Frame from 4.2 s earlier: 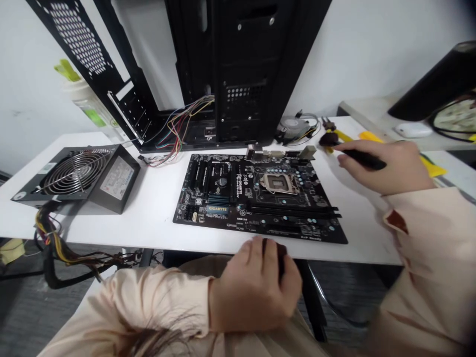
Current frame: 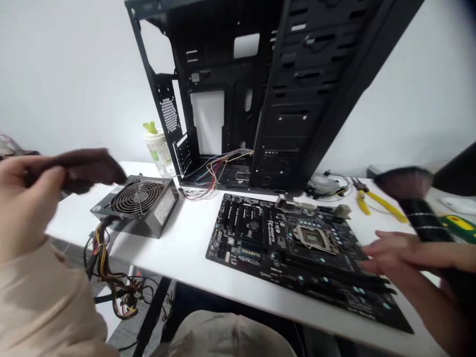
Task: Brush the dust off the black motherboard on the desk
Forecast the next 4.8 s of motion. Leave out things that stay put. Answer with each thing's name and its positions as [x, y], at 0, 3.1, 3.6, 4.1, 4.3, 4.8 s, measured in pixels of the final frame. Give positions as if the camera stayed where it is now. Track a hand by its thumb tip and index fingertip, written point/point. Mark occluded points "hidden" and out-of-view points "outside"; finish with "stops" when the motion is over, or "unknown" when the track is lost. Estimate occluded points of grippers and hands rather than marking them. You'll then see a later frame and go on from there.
black dusting brush: hidden hidden [322, 192] [256, 223] [258, 220] [259, 219]

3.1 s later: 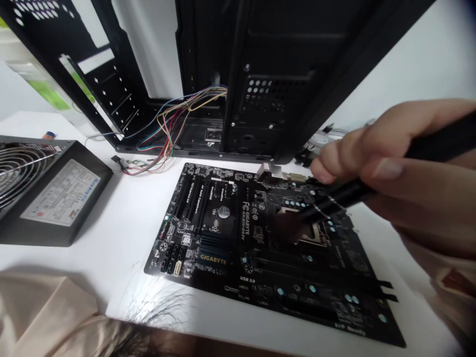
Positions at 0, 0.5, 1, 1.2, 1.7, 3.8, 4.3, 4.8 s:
black dusting brush: hidden [370, 172] [222, 208] [225, 204] [228, 202] [227, 204] [230, 207] [233, 205]

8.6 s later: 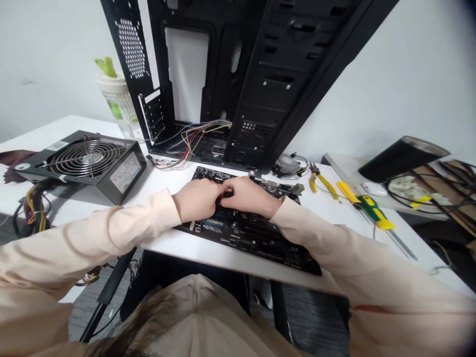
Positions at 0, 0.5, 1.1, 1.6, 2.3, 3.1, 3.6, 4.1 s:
black dusting brush: [228, 192] [228, 192] [226, 190] [224, 188] [221, 190] [333, 172] [318, 191] [319, 190]
left hand: [222, 206]/[219, 197] [222, 206]/[220, 196] [222, 206]/[219, 194] [222, 206]/[218, 194] [222, 201]/[218, 191] [226, 244]/[218, 250] [226, 239]/[225, 238] [218, 229]/[217, 231]
right hand: [224, 200]/[224, 199] [224, 201]/[225, 198] [221, 199]/[223, 198] [219, 198]/[221, 197] [222, 203]/[221, 198] [314, 181]/[316, 182] [301, 195]/[304, 194] [310, 196]/[298, 187]

